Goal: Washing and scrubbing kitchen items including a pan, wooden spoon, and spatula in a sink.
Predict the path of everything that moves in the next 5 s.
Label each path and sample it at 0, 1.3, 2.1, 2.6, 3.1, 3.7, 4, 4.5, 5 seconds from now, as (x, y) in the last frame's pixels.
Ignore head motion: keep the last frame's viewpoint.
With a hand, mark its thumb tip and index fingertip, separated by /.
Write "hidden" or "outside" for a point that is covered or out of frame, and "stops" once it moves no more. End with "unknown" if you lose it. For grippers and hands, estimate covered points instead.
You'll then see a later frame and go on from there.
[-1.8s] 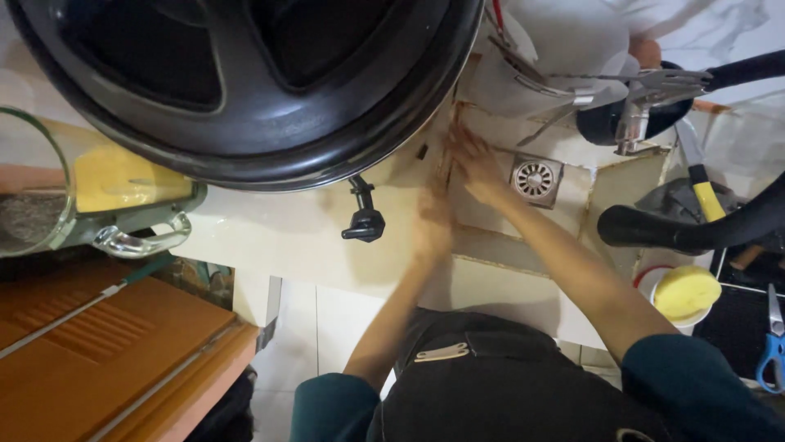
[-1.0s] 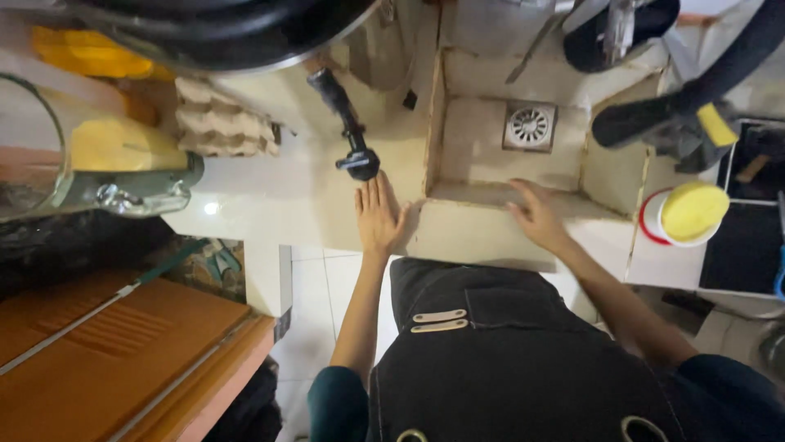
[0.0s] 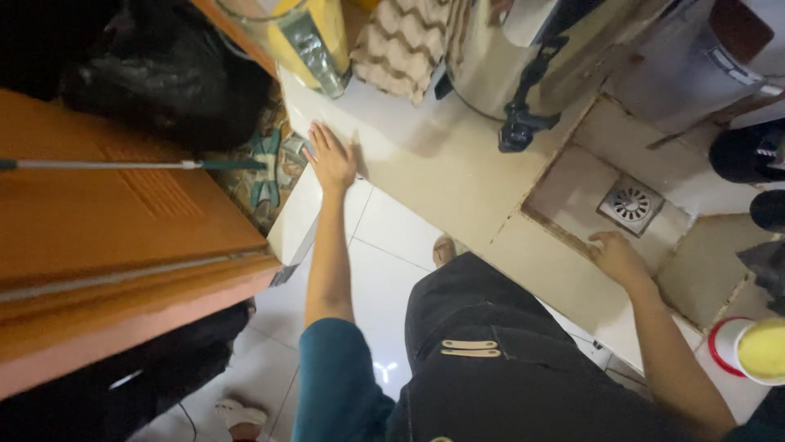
left hand: (350, 140)/(320, 121) (577, 137)/(575, 117) (455, 178)/(459, 191) (385, 216)/(384, 203) (377, 190)/(374, 172) (386, 139)/(361, 115) (551, 230)/(559, 200) (578, 237)/(578, 224) (764, 258)/outside
right hand: (590, 248)/(591, 236) (554, 115)/(566, 85) (564, 210)/(569, 212) (464, 204)/(465, 210) (449, 224)/(441, 186) (423, 215)/(423, 179) (556, 265)/(571, 234) (631, 315)/(666, 303) (623, 312)/(661, 316)

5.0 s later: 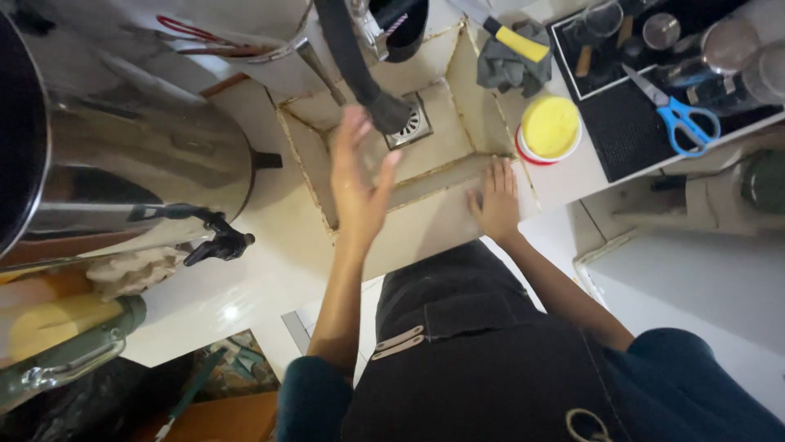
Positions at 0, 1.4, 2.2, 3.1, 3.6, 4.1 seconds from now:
black flexible faucet: (350, 61) (425, 27) (407, 57) (409, 62) (413, 69) (411, 75)
left hand: (391, 150)/(351, 113) (491, 96)/(481, 64) (386, 127)/(379, 91) (329, 152)/(330, 133) (333, 145)/(338, 129) (347, 138)/(353, 129)
right hand: (470, 192)/(489, 165) (464, 83)/(466, 92) (370, 122)/(364, 130) (350, 117)/(374, 121) (355, 130)/(373, 135) (364, 133)/(370, 138)

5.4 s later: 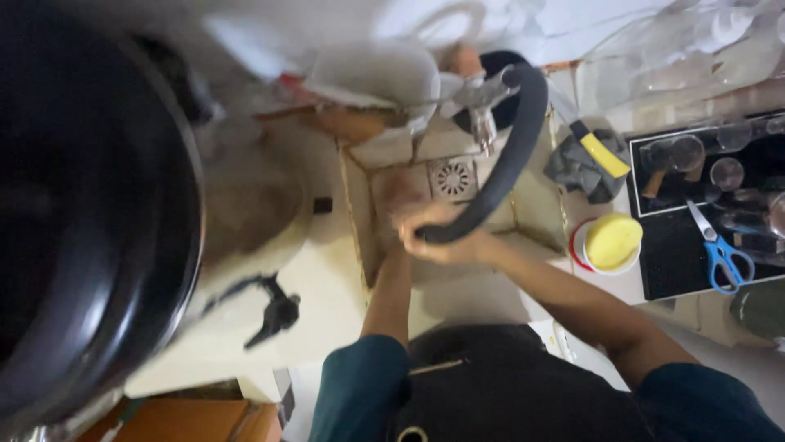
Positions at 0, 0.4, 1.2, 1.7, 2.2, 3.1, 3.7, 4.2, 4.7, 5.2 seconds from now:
black flexible faucet: (518, 153) (528, 132) (550, 314) (565, 315) (563, 266) (563, 266) (544, 183) (500, 144) stops
yellow sponge: (612, 241) (612, 241) (612, 241) (612, 241) (612, 241) (612, 241) (612, 241) (612, 241) (612, 241) (587, 260)
small white tub: (604, 249) (604, 249) (604, 249) (604, 249) (604, 249) (604, 249) (604, 249) (604, 249) (604, 249) (584, 259)
left hand: (414, 139)/(397, 114) (450, 209)/(438, 176) (411, 325)/(402, 316) (488, 329)/(491, 309) (372, 332)/(377, 318) (492, 312)/(500, 267) (477, 242)/(495, 235) (458, 212)/(440, 206) (408, 298)/(395, 271) (444, 290)/(442, 274)
right hand: (406, 245)/(415, 246) (446, 241)/(465, 236) (489, 346)/(500, 347) (522, 320)/(535, 313) (468, 243)/(461, 238) (509, 230)/(491, 220) (507, 334)/(510, 302) (449, 309)/(456, 288) (536, 295)/(535, 275) (582, 286)/(594, 280)

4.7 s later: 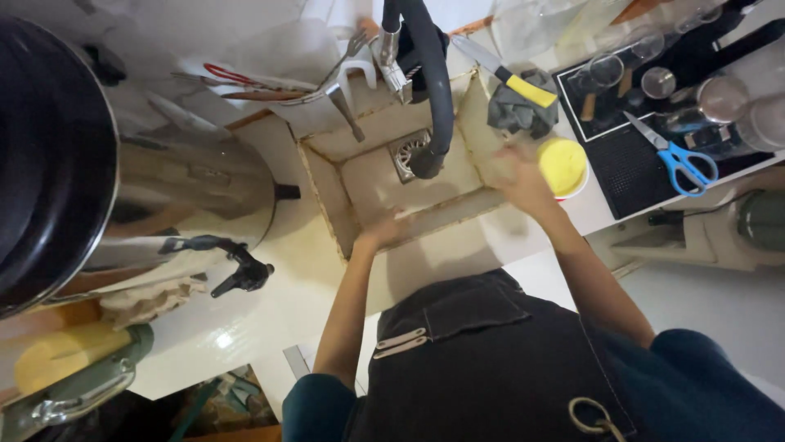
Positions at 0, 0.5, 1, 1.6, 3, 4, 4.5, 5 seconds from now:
yellow sponge: (562, 165) (563, 161) (566, 153) (424, 200) hidden hidden hidden hidden
small white tub: (564, 179) (565, 167) (567, 157) (422, 201) (404, 210) (478, 46) hidden hidden
red round lid: (558, 196) (558, 196) (558, 196) (554, 171) (410, 198) (481, 58) (488, 22) (488, 22)
yellow-handled knife: (504, 75) (504, 75) (504, 75) (504, 75) (504, 75) outside (520, 43) (441, 137)
left hand: (399, 232)/(384, 214) (426, 207)/(422, 196) (458, 192)/(460, 183) (408, 183)/(414, 180) (391, 179)/(396, 172) (468, 53)/(466, 61) (456, 102)/(461, 85) (434, 54)/(440, 50)
right hand: (503, 178)/(497, 158) (545, 160)/(554, 152) (540, 171)/(558, 148) (526, 190)/(559, 147) (420, 186)/(419, 173) (516, 6)/outside (523, 88)/(519, 97) (435, 139)/(436, 148)

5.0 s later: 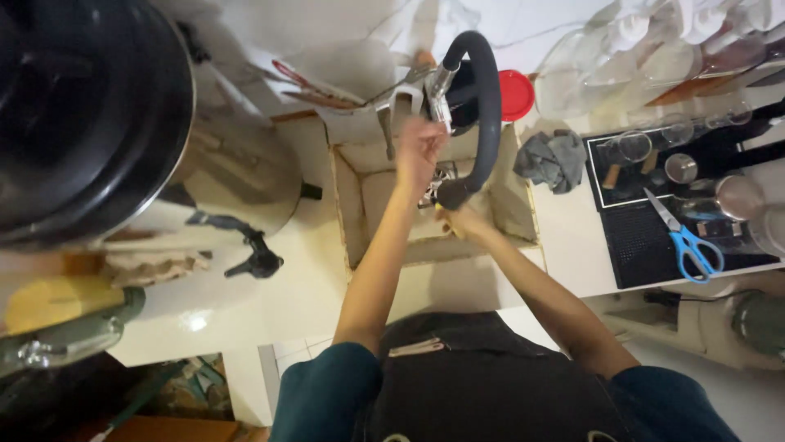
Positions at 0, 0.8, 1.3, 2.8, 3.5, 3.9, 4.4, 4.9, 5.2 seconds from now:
yellow-handled knife: (442, 214) (440, 231) (429, 231) (472, 281) (395, 340) outside outside outside (365, 422)
left hand: (450, 135)/(456, 132) (436, 236)/(438, 222) (429, 241)/(427, 230) (415, 248)/(417, 236) (409, 336)/(396, 312) outside outside outside outside
right hand: (438, 205)/(437, 213) (450, 233)/(450, 217) (443, 231)/(453, 220) (486, 285)/(483, 270) (419, 353)/(417, 347) outside outside outside (392, 397)/(394, 404)

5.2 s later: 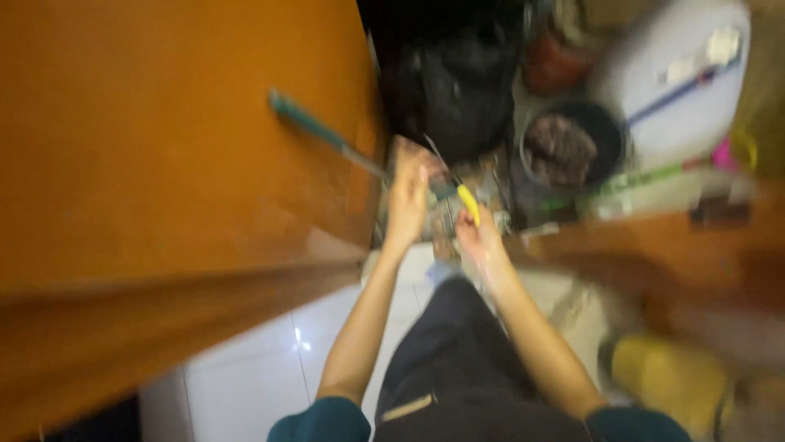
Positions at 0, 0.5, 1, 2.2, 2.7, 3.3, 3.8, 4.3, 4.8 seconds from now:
yellow-handled knife: (456, 183) (451, 132) (397, 157) (499, 69) (501, 24) (541, 54) hidden hidden hidden
left hand: (423, 172)/(418, 164) (465, 186)/(448, 162) (385, 170)/(408, 173) (438, 124)/(441, 105) (429, 125)/(438, 119) (469, 138)/(472, 127) (468, 245)/(465, 258) (472, 263)/(468, 283) (514, 300)/(530, 283)
right hand: (482, 200)/(478, 205) (448, 181)/(460, 177) (405, 212)/(400, 183) (469, 119)/(454, 119) (499, 24)/(481, 30) (483, 135)/(479, 129) (466, 278)/(459, 261) (476, 320)/(467, 303) (503, 369)/(497, 347)

